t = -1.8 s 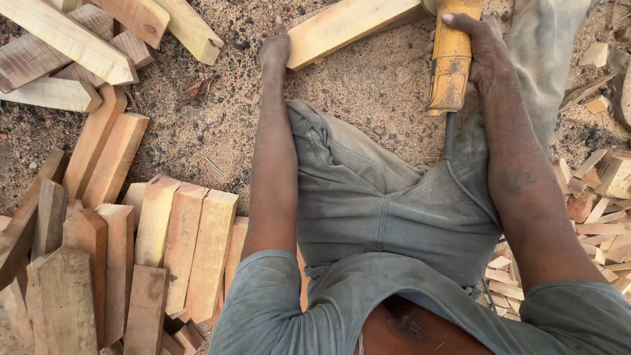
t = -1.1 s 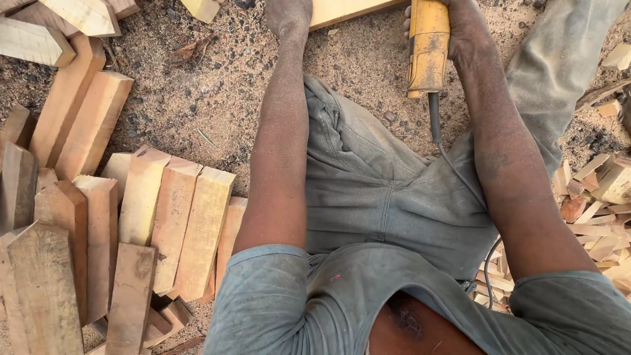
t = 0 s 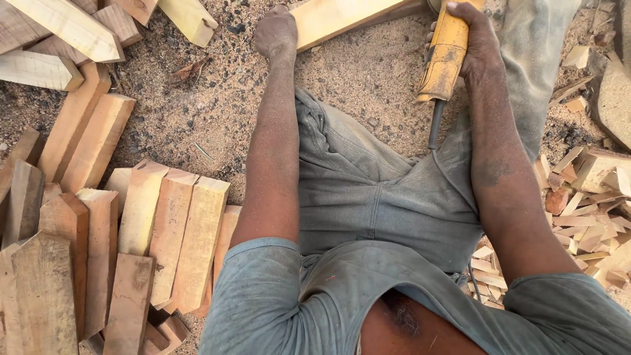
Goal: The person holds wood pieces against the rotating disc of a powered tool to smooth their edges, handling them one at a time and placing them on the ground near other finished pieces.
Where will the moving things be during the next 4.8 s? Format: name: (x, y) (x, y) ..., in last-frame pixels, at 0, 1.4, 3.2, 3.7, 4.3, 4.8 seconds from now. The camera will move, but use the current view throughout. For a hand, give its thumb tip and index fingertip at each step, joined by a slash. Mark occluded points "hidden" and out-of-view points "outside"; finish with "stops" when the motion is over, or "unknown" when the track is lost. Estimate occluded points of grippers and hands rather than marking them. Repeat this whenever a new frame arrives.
yellow angle grinder: (448, 43) (431, 58) (402, 67) (427, 46) (456, 53) (454, 49)
pale yellow pointed wood piece: (353, 14) (344, 27) (344, 29) (349, 20) (345, 21) (359, 6)
left hand: (278, 12)/(281, 31) (305, 62)/(296, 23) (295, 55)/(306, 13) (295, 56)/(301, 14) (303, 57)/(271, 44) (316, 27)/outside
right hand: (454, 11)/(447, 12) (427, 26)/(424, 23) (393, 44)/(392, 44) (426, 15)/(420, 18) (467, 25)/(448, 23) (465, 12)/(447, 10)

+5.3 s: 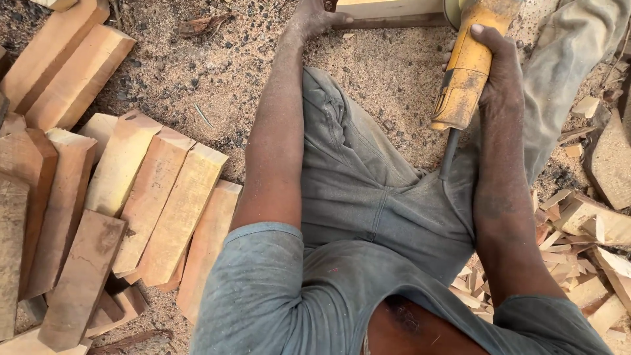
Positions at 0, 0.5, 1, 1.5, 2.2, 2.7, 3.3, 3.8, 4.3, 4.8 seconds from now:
yellow angle grinder: (470, 61) (386, 54) (416, 54) (494, 54) (533, 78) (487, 61) (414, 45) (468, 38) (455, 49) (424, 57)
pale yellow pointed wood piece: (404, 8) outside (416, 4) (408, 3) (404, 20) (403, 6) (386, 5) outside outside outside
left hand: (351, 25)/outside (355, 22)/outside (345, 27)/(340, 1) (344, 24)/outside (333, 42)/outside (345, 43)/outside (324, 16)/outside (328, 19)/outside (328, 24)/outside (331, 27)/outside
right hand: (477, 33)/(467, 33) (377, 30)/(373, 31) (413, 26)/(404, 31) (509, 18)/(496, 17) (572, 40)/(544, 31) (500, 32)/(488, 26) (412, 17)/(405, 21) (475, 4)/(463, 5) (461, 17)/(447, 18) (424, 38)/(416, 40)

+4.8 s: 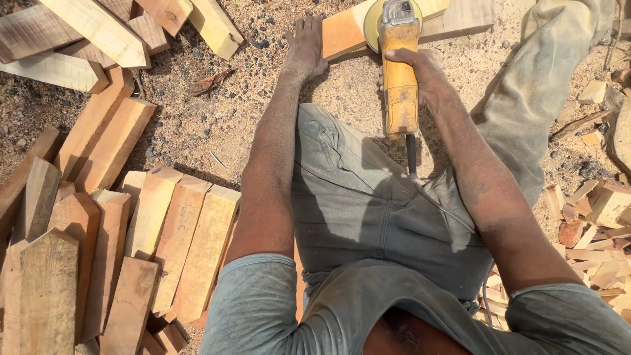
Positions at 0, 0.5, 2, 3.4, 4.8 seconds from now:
yellow angle grinder: (400, 69) (442, 57) (471, 70) (446, 56) (441, 56)
pale yellow pointed wood piece: (367, 25) (380, 13) (373, 63) (362, 33) (364, 29)
left hand: (318, 57)/(319, 16) (315, 50)/(318, 15) (345, 91)/(353, 28) (320, 70)/(323, 16) (311, 43)/(322, 19)
right hand: (395, 53)/(391, 55) (440, 31)/(431, 35) (483, 40)/(463, 40) (445, 27)/(438, 26) (436, 29)/(427, 34)

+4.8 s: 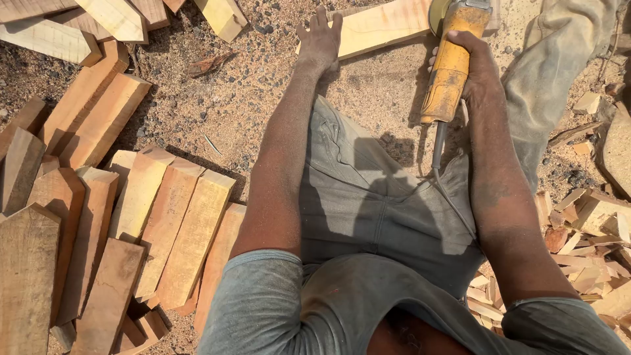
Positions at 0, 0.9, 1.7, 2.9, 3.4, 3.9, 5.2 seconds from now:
yellow angle grinder: (452, 61) (453, 64) (461, 54) hidden hidden (485, 108) (459, 55)
pale yellow pointed wood piece: (375, 27) (378, 24) (381, 6) hidden hidden hidden hidden
reddish-orange pointed wood piece: hidden hidden (278, 263) (278, 263) (271, 248) (250, 239) (414, 5)
left hand: (319, 37)/(333, 13) (318, 38)/(334, 12) (318, 46)/outside (216, 249)/(193, 250) (279, 304)/(247, 298) (260, 284)/(245, 288) (360, 39)/(347, 6)
right hand: (450, 33)/(440, 37) (452, 38)/(443, 40) (465, 25)/(457, 28) unknown

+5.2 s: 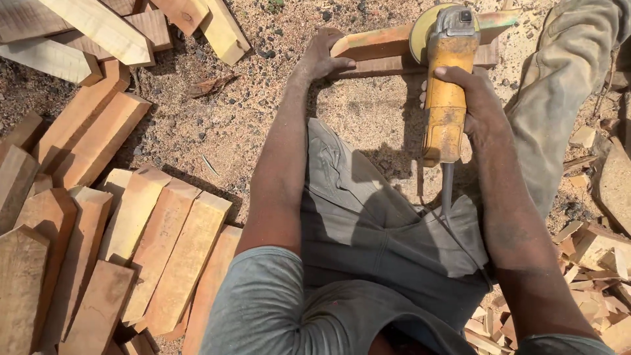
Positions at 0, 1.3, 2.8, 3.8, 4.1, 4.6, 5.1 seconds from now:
yellow angle grinder: (448, 87) (510, 75) (393, 86) (437, 92) (400, 103) (427, 97) (447, 89)
reddish-orange pointed wood piece: (406, 39) (408, 45) (363, 56) (374, 59) (362, 61) (377, 53) (376, 48)
left hand: (355, 68)/(343, 38) (343, 71)/(339, 42) (310, 32)/(308, 62) (314, 38)/(312, 64) (312, 37)/(311, 63) (313, 33)/(314, 61) (312, 31)/(311, 58)
right hand: (441, 74)/(434, 70) (516, 48)/(500, 52) (387, 67)/(383, 69) (434, 70)/(426, 73) (394, 89)/(392, 89) (420, 86)/(416, 86) (443, 70)/(434, 73)

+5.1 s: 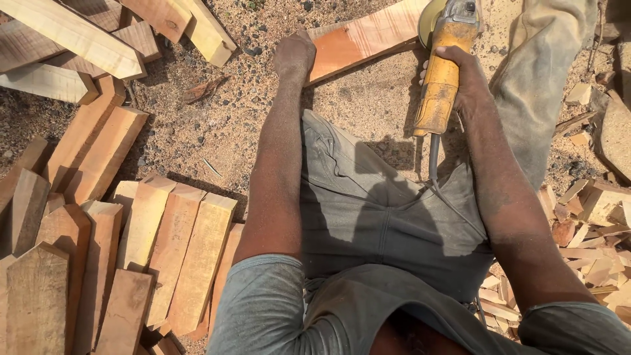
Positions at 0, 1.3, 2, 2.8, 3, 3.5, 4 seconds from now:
yellow angle grinder: (443, 71) (469, 73) (459, 71) (449, 61) (444, 71) (461, 70) (418, 79)
reddish-orange pointed wood piece: (367, 37) (356, 51) (375, 35) stops
left hand: (300, 28)/(303, 55) (354, 96)/(372, 30) (343, 77)/(322, 17) (335, 59)/(326, 28) (330, 46)/(326, 27) (338, 67)/(324, 18) (339, 69)/(325, 29)
right hand: (436, 53)/(428, 57) (479, 49)/(464, 45) (459, 49)/(450, 50) (449, 39)/(440, 43) (440, 51)/(432, 54) (460, 45)/(449, 49) (413, 59)/(408, 64)

